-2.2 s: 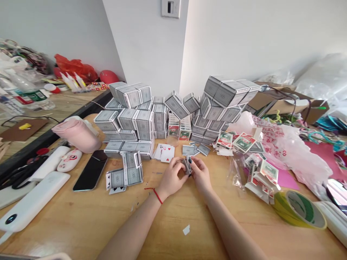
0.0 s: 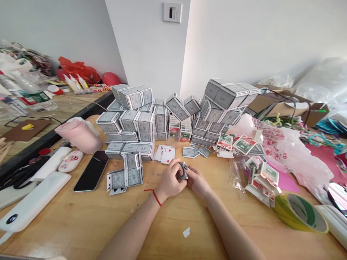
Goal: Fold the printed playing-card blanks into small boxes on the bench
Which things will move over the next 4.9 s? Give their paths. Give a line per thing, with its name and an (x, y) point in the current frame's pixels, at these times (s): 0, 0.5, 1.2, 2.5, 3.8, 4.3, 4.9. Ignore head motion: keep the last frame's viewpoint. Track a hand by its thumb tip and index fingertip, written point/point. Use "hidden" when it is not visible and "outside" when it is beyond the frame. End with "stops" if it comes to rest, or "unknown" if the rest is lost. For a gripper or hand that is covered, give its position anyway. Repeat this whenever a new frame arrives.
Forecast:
left hand: (181, 180)/(182, 177) (183, 176)/(186, 172) (184, 170)/(180, 170) (182, 175)/(184, 161) (183, 174)/(183, 161) (182, 172)/(182, 160) (187, 179)/(189, 163)
right hand: (186, 169)/(184, 170) (188, 168)/(189, 161) (186, 172)/(194, 154) (190, 165)/(187, 172) (193, 163)/(187, 170) (186, 170)/(185, 162) (189, 165)/(188, 171)

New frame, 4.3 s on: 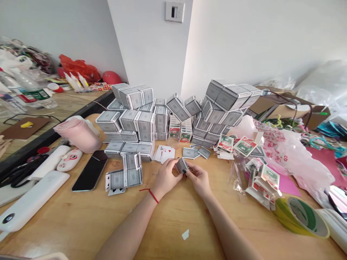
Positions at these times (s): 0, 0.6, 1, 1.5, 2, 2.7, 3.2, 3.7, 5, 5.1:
folded grey-backed card piece: (182, 166) (188, 172) (190, 172) (198, 161) (196, 162) (197, 161) hidden hidden hidden hidden
red hearts number card: (169, 155) (169, 155) (169, 155) (169, 155) (172, 154) (189, 164) (191, 162) (189, 162) (183, 164) (183, 164)
ace of hearts card: hidden hidden hidden hidden hidden (170, 153) (169, 155) (166, 153) (182, 165) (182, 166)
left hand: (181, 173)/(182, 161) (187, 180)/(189, 164) (192, 183)/(192, 165) (176, 166)/(176, 156) (171, 163)/(171, 156) (179, 169)/(183, 168) (172, 164)/(173, 160) (170, 161)/(171, 156) (174, 163)/(175, 156) (175, 164)/(175, 155)
right hand: (186, 171)/(184, 163) (189, 166)/(188, 172) (195, 164)/(194, 175) (203, 161)/(200, 165) (199, 164)/(201, 159) (194, 164)/(193, 168) (196, 163)/(198, 169) (194, 164)/(195, 167) (189, 166)/(187, 166) (190, 165)/(188, 165)

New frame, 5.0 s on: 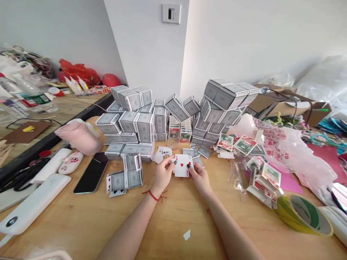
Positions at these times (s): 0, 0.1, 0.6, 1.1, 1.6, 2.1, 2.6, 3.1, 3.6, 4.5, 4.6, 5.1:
left hand: (174, 164)/(175, 157) (175, 164)/(175, 156) (178, 165)/(178, 164) (179, 166)/(179, 166) (178, 166)/(179, 167) (178, 165)/(179, 167) (176, 164)/(181, 166) (176, 164)/(181, 165) (176, 165)/(181, 165) (179, 166)/(182, 168) (179, 167)/(183, 169) (182, 168)/(184, 166)
right hand: (189, 166)/(187, 166) (190, 166)/(188, 165) (191, 165)/(189, 165) (189, 167)/(186, 165) (189, 167)/(186, 164) (189, 167)/(186, 164) (190, 166)/(187, 164) (190, 167)/(186, 166) (190, 166)/(187, 165) (190, 167)/(188, 167) (190, 167)/(188, 167) (190, 168)/(193, 176)

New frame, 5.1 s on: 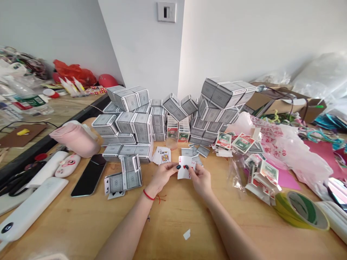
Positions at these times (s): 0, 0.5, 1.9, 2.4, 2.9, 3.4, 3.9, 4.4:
red hearts number card: (187, 167) (186, 167) (181, 171) (181, 172) (179, 174) (178, 173) (182, 168) (184, 167)
ace of hearts card: (184, 168) (183, 168) (180, 171) (179, 172) (178, 174) (177, 173) (181, 168) (182, 167)
left hand: (181, 168)/(183, 166) (181, 167)/(181, 170) (177, 165)/(173, 173) (176, 165)/(171, 177) (172, 164)/(171, 174) (171, 161)/(170, 174) (169, 160)/(174, 169) (178, 168)/(174, 177)
right hand: (188, 168)/(192, 175) (188, 169)/(188, 174) (182, 172)/(179, 170) (182, 173)/(178, 172) (181, 174)/(178, 177) (181, 173)/(179, 176) (185, 169)/(181, 167) (187, 168)/(183, 166)

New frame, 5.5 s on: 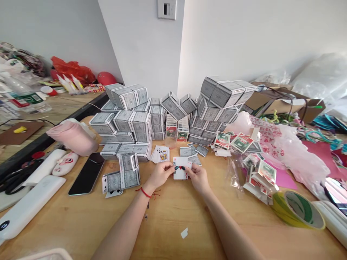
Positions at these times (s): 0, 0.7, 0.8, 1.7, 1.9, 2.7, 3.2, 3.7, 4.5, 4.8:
ace of hearts card: (181, 168) (177, 165) (177, 165) (180, 168) (180, 168) (184, 164) stops
left hand: (177, 167)/(174, 173) (174, 165)/(170, 173) (174, 165)/(170, 174) (177, 168)/(176, 174) (178, 169)/(176, 174) (180, 170)/(179, 175) (181, 169)/(179, 174) (182, 170)/(183, 174) stops
right hand: (184, 168)/(189, 174) (185, 167)/(179, 165) (185, 167)/(180, 165) (186, 166)/(185, 169) (186, 166)/(185, 169) (189, 163)/(188, 165) (190, 163)/(189, 165) stops

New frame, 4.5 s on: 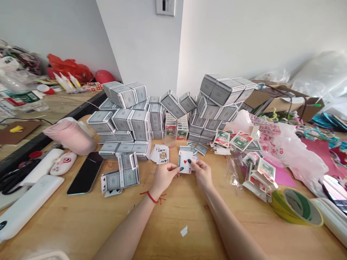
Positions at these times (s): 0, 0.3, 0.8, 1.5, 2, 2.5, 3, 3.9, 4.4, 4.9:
left hand: (182, 169)/(181, 171) (182, 168)/(181, 171) (182, 169)/(183, 172) (182, 168)/(180, 173) (182, 170)/(183, 175) (184, 171)/(183, 177) (179, 165)/(181, 171) (179, 167)/(176, 175) (177, 165)/(174, 173) (182, 171)/(181, 179)

